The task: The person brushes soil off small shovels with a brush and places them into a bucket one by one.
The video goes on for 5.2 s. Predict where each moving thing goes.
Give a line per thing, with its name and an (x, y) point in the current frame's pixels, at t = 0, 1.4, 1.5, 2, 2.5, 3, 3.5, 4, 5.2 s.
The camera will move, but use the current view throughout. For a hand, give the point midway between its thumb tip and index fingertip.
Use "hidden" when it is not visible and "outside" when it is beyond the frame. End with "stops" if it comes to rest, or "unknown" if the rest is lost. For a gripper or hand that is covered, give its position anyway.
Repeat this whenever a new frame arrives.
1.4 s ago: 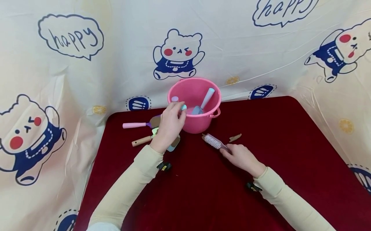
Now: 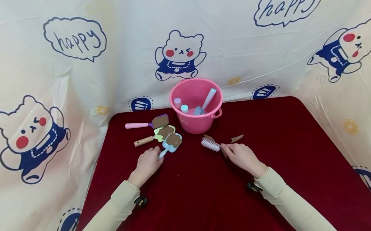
light blue square shovel: (169, 146) (195, 145) stops
pink cleaning brush: (215, 146) (207, 145) (209, 143) (208, 142) (210, 140) (211, 140) (212, 138) (212, 139) (206, 143)
left hand: (155, 158) (183, 152) (184, 151) (184, 150) (183, 151) (183, 151) (184, 150) (184, 150) (184, 153)
right hand: (219, 152) (209, 153) (211, 152) (212, 151) (213, 149) (214, 148) (215, 147) (213, 148) (210, 149)

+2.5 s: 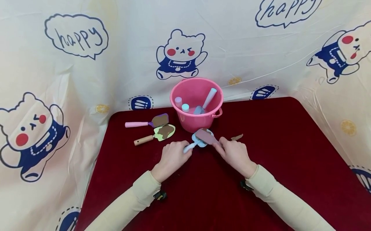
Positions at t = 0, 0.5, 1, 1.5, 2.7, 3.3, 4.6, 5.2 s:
pink cleaning brush: (210, 139) (211, 139) (213, 137) (212, 138) (206, 142) (207, 141) (216, 136) (218, 136)
right hand: (214, 148) (214, 147) (215, 146) (213, 147) (210, 149) (210, 148) (218, 145) (221, 145)

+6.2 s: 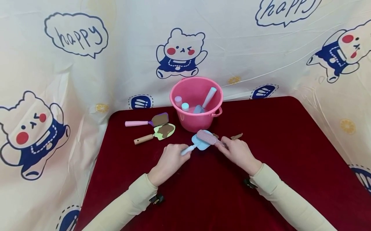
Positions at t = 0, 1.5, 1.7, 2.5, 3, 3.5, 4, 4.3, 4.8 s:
light blue square shovel: (197, 144) (198, 142) (197, 142) (199, 140) stops
pink cleaning brush: (212, 139) (209, 140) (213, 137) (220, 135) (214, 147) (215, 148) (214, 147) (220, 143) (221, 142)
right hand: (215, 147) (214, 147) (216, 145) (222, 146) (215, 155) (215, 154) (215, 153) (218, 151) (220, 151)

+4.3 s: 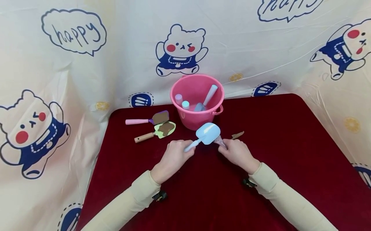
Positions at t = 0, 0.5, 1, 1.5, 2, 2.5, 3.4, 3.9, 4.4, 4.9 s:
light blue square shovel: (203, 137) (202, 139) (202, 136) (197, 128) (196, 117) (198, 106) (194, 108) stops
pink cleaning brush: (220, 141) (222, 140) (224, 135) (225, 137) (222, 141) (220, 145) (219, 148) stops
left hand: (188, 149) (188, 151) (189, 147) (182, 140) (177, 129) (183, 110) (188, 108) (165, 121) (146, 133) (146, 139)

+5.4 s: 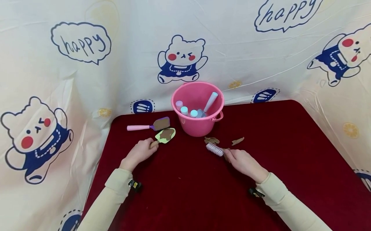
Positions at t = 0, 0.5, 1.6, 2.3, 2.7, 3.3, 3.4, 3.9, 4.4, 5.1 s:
green shovel with wooden handle: (159, 140) (163, 142) (196, 151) stops
pink cleaning brush: (219, 151) (218, 152) (209, 148) (210, 148) (209, 149) (210, 148) (213, 146) (212, 146) stops
left hand: (149, 147) (153, 149) (184, 159) stops
right hand: (222, 158) (221, 156) (213, 156) (213, 158) (211, 158) (213, 158) (215, 156) (214, 156) stops

